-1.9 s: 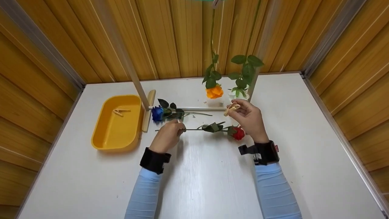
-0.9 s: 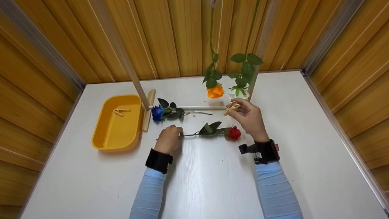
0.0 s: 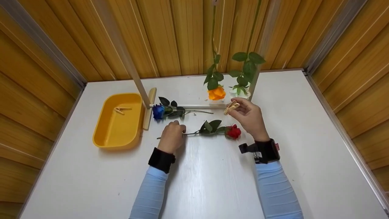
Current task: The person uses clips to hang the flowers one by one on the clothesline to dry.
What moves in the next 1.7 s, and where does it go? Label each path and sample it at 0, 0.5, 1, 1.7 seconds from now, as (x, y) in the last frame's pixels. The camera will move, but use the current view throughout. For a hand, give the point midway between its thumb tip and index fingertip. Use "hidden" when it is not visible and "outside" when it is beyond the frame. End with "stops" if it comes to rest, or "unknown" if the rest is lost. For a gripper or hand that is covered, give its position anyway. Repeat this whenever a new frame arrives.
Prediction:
left hand: (186, 135) (191, 135) (193, 138) unknown

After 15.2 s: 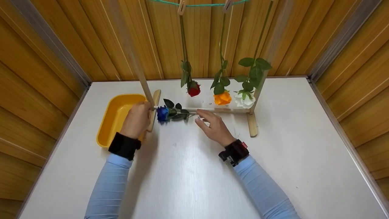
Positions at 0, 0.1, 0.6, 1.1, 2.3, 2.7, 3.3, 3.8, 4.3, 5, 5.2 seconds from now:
wooden clothespin: hidden hidden (171, 120) (186, 123) (199, 121) (200, 120) (204, 120) (210, 118) (214, 116) (217, 115) hidden
left hand: (155, 112) (158, 113) (173, 118) (189, 122) (203, 123) (206, 122) (207, 125) (203, 128) (198, 126) (200, 119) unknown
right hand: (200, 118) (200, 118) (202, 119) (204, 121) (201, 126) (203, 123) (205, 126) (210, 124) (216, 120) (219, 119) unknown

